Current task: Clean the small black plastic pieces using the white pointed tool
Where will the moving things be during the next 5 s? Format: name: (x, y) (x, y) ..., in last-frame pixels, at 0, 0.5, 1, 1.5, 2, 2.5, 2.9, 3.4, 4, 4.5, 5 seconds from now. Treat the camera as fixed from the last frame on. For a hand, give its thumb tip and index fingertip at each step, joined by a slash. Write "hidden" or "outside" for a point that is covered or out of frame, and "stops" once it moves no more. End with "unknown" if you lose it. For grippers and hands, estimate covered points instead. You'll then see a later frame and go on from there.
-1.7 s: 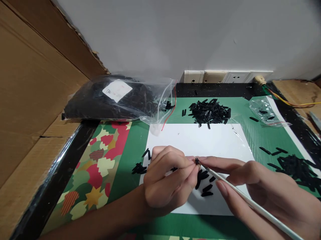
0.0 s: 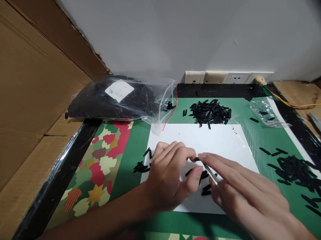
white pointed tool: hidden (212, 175) (209, 172) (208, 169) (234, 186) (230, 185) (228, 186) (217, 182) (231, 185) (235, 180) (231, 176)
small black plastic piece: (197, 159) hidden hidden hidden (196, 148) (197, 151) (197, 150) (201, 153) (196, 149) (197, 146) (203, 150)
left hand: (194, 163)/(195, 165) (197, 149)/(200, 157) (200, 145)/(191, 156) (195, 144)/(194, 154) (194, 146)/(191, 155) (195, 146)/(194, 156) (196, 147)/(194, 157) (200, 149)/(197, 160) (194, 147)/(194, 154) (193, 145)/(195, 154) (198, 150)/(196, 159)

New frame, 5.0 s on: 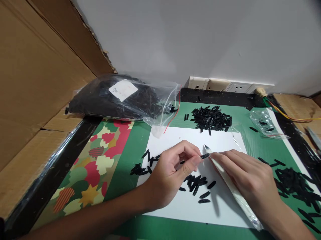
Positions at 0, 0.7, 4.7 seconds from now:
white pointed tool: (231, 185) (204, 175) (238, 201)
left hand: (200, 156)/(197, 165) (202, 160)/(198, 167) (204, 164)/(205, 170)
right hand: (222, 160)/(213, 160) (220, 159)/(214, 162) (218, 183)/(218, 192)

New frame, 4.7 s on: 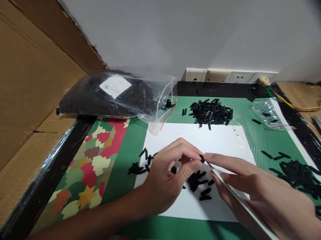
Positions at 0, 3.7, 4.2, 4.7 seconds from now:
white pointed tool: (240, 199) hidden (248, 198) (263, 199)
left hand: (202, 162)/(203, 168) (199, 159)/(201, 162) (199, 159)/(202, 163) (195, 160)/(202, 160)

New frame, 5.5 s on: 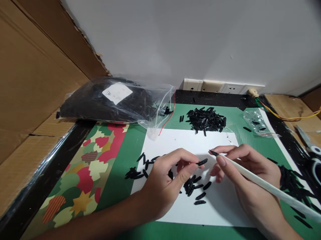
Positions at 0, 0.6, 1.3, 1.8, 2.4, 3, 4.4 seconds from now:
white pointed tool: (262, 183) (255, 201) (253, 201) (260, 176) (236, 192) (266, 195) (220, 159)
small black plastic piece: (202, 162) (200, 161) (198, 160) (193, 160) (193, 161) (200, 166) (197, 139)
left hand: (197, 164)/(198, 170) (195, 164)/(197, 170) (193, 162)/(195, 167) (185, 157)/(186, 170) (187, 155)/(184, 171) (194, 162)/(190, 178) (195, 180)/(195, 190)
right hand: (217, 157)/(223, 168) (211, 174)/(218, 184) (208, 174)/(216, 181) (226, 148)/(229, 148) (218, 163)/(206, 164) (212, 170)/(199, 171) (202, 139)/(200, 144)

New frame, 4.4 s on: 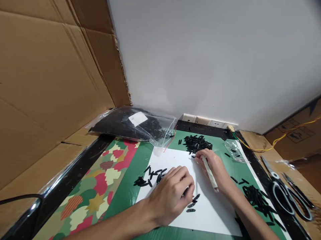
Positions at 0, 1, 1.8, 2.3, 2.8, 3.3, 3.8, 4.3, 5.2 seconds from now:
white pointed tool: (209, 173) (226, 186) (229, 189) (234, 188) (230, 194) (228, 195) (228, 196) (216, 198) (218, 195)
small black plastic piece: hidden (194, 176) (194, 172) (189, 170) (192, 168) (192, 168) (193, 169) (192, 169) (194, 171)
left hand: (190, 184)/(190, 192) (188, 174)/(191, 187) (189, 172)/(189, 181) (187, 172)/(192, 179) (191, 169)/(195, 175) (189, 169)/(194, 175) (190, 169)/(194, 178) (191, 172)/(195, 176) (193, 173)/(199, 177)
right hand: (197, 156)/(195, 161) (196, 174)/(196, 180) (206, 163)/(203, 159) (207, 167)/(211, 169) (201, 179)/(206, 179) (201, 181)/(205, 180) (201, 182)/(205, 182) (204, 181)/(203, 188) (206, 172)/(205, 176)

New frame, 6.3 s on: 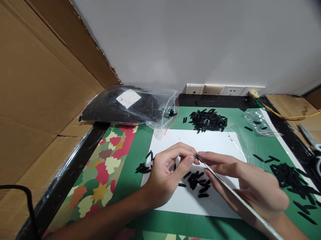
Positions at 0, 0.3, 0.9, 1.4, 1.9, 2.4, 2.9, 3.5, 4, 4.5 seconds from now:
white pointed tool: (237, 196) (240, 197) (236, 193) (261, 182) (263, 181) (260, 185) (254, 173) (255, 161) (239, 145) (234, 144)
small black plastic piece: (196, 157) (197, 157) (202, 158) (198, 156) (199, 156) (199, 158) (200, 158) (201, 165) hidden hidden
left hand: (193, 157)/(200, 166) (193, 159)/(200, 167) (198, 159)/(207, 166) (195, 159)/(202, 165) (199, 161)/(201, 162) (199, 163)/(200, 165) (199, 164)/(200, 165) (199, 167)/(197, 176) (200, 187)/(196, 193) (197, 184)/(199, 188)
right hand: (210, 173)/(211, 177) (212, 172)/(213, 180) (217, 159)/(215, 169) (214, 159)/(220, 167) (215, 154)/(219, 163) (214, 160)/(218, 169) (209, 158)/(216, 167) (212, 145)/(220, 153) (218, 131)/(224, 138) (220, 131)/(224, 138)

